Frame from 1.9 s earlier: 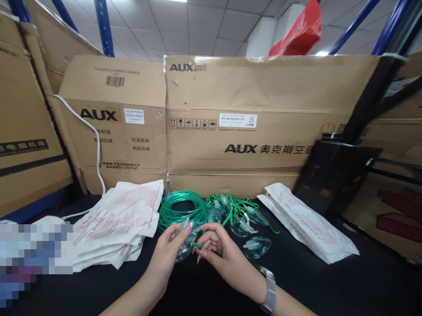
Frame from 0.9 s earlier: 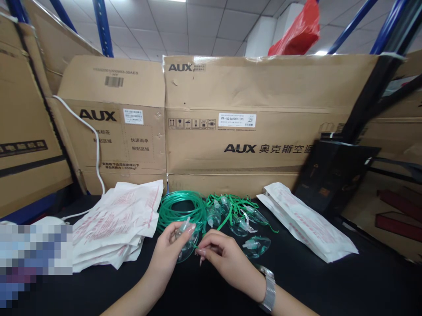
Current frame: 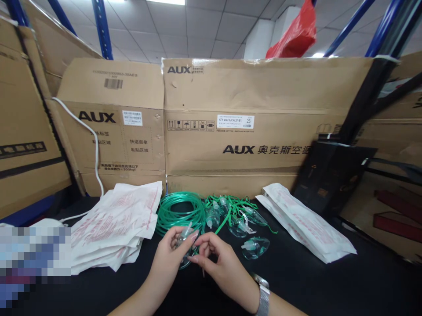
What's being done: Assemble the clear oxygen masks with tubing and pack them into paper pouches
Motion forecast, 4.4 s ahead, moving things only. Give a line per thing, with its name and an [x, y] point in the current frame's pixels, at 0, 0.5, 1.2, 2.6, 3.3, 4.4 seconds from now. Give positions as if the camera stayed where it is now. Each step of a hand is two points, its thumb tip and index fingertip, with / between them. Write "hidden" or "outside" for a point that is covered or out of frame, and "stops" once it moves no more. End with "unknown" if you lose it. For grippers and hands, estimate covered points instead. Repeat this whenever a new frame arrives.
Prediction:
left hand: [196, 235]/[193, 233] [200, 238]/[196, 238] [199, 239]/[196, 238] [188, 224]/[189, 232] [194, 230]/[193, 233] [195, 233]/[194, 237]
right hand: [191, 257]/[195, 248] [197, 258]/[197, 261] [197, 261]/[197, 257] [195, 248]/[192, 250] [199, 247]/[196, 258] [191, 259]/[195, 249]

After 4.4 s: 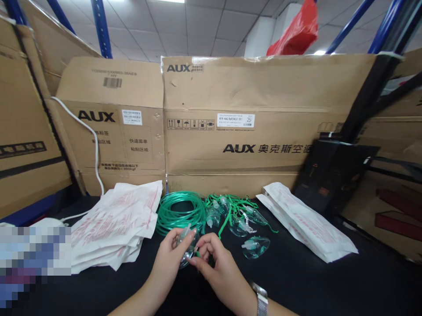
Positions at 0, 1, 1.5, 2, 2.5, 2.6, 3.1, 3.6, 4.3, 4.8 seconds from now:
left hand: [195, 232]/[194, 236] [199, 236]/[196, 236] [198, 237]/[194, 236] [199, 236]/[193, 235] [193, 229]/[191, 232] [191, 227]/[191, 232] [188, 225]/[188, 231] [195, 229]/[196, 237] [196, 230]/[195, 236] [197, 233]/[196, 237]
right hand: [191, 258]/[195, 249] [195, 256]/[197, 256] [197, 252]/[199, 255] [195, 258]/[202, 258] [199, 244]/[201, 239] [198, 242]/[199, 236] [196, 244]/[196, 258] [197, 244]/[199, 258] [197, 245]/[202, 240] [191, 253]/[195, 247]

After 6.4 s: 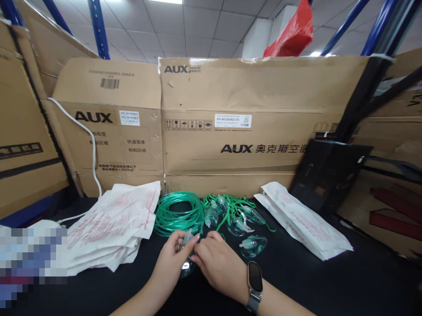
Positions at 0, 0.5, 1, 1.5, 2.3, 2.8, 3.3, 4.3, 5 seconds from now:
clear oxygen mask: [187, 253] [186, 255] [186, 257] [184, 249] [177, 243] [184, 246] [188, 246] [192, 239] [191, 238]
left hand: [197, 238]/[193, 239] [199, 237]/[196, 242] [200, 238]/[196, 243] [190, 228]/[193, 233] [177, 220]/[185, 223] [186, 226]/[190, 225] [193, 232]/[194, 231] [195, 242]/[198, 236] [192, 238]/[198, 243]
right hand: [194, 256]/[195, 260] [195, 255]/[191, 255] [198, 259]/[193, 255] [194, 245]/[195, 245] [198, 264]/[196, 265] [195, 246]/[195, 251] [194, 249]/[195, 257] [206, 236]/[209, 237] [203, 255]/[192, 259]

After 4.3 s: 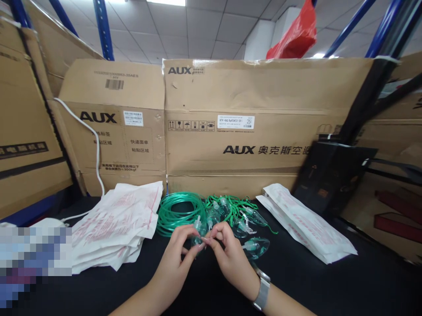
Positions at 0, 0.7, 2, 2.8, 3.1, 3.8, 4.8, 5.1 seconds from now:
clear oxygen mask: [195, 240] [194, 239] [197, 238] [198, 251] [195, 250] [196, 260] [188, 233] [173, 221]
green elastic strap: [222, 220] [221, 235] [220, 232] [221, 226] [197, 245] [197, 262] [193, 235] [196, 221]
left hand: [197, 243]/[200, 237] [194, 238]/[200, 244] [193, 240]/[200, 240] [193, 243]/[198, 252] [180, 227]/[184, 236] [193, 241]/[196, 249] [197, 241]/[198, 225] [185, 217]/[184, 209]
right hand: [208, 237]/[212, 238] [205, 256]/[195, 260] [202, 255]/[194, 253] [205, 250]/[203, 258] [208, 247]/[207, 257] [205, 250]/[205, 262] [204, 243]/[200, 224] [204, 242]/[202, 222]

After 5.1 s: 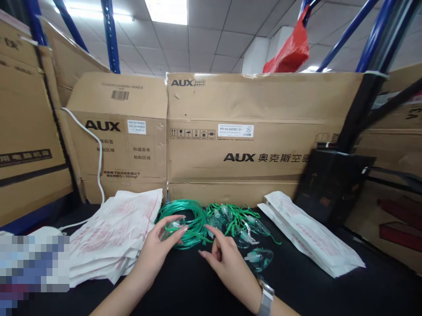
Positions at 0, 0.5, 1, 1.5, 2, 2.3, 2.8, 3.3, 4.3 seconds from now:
clear oxygen mask: [173, 230] [173, 234] [156, 226] [163, 229] [181, 241] [186, 247] [181, 242] [185, 247] [168, 230]
green elastic strap: [196, 230] [203, 221] [205, 223] [215, 242] [216, 265] [211, 267] [203, 284] [205, 268] [178, 287]
left hand: [186, 226]/[185, 218] [185, 233]/[182, 221] [167, 219]/[161, 208] [172, 224]/[167, 210] [189, 240]/[181, 222] [188, 236]/[191, 227] [191, 238]/[185, 228] [189, 237]/[190, 230] [177, 226]/[172, 220]
right hand: [205, 253]/[203, 232] [244, 207]/[240, 204] [261, 203]/[257, 201] [256, 209]/[261, 201] [212, 232]/[204, 239] [209, 235]/[203, 246] [194, 306]/outside [197, 254]/[200, 263] outside

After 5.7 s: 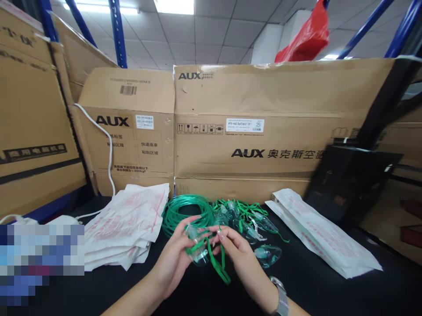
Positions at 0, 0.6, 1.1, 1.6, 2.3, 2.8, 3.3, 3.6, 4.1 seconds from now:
clear oxygen mask: [198, 243] [199, 254] [198, 249] [205, 266] [202, 260] [203, 261] [203, 264] stops
green elastic strap: [219, 267] [226, 262] [206, 286] [213, 295] [221, 302] [224, 302] [225, 301] [222, 301] [226, 305]
left hand: [197, 238]/[198, 215] [200, 244]/[202, 243] [207, 245]/[206, 240] [210, 258]/[210, 258] [205, 242]/[204, 256] [204, 241]/[195, 259] [205, 244]/[198, 262] [205, 243]/[197, 261] [206, 246]/[202, 264]
right hand: [218, 231]/[216, 242] [217, 232]/[216, 244] [209, 251]/[208, 262] [214, 239]/[217, 255] [215, 264]/[223, 276] [214, 263]/[225, 274] [213, 259]/[223, 272] [212, 262]/[222, 276] [215, 263]/[224, 274]

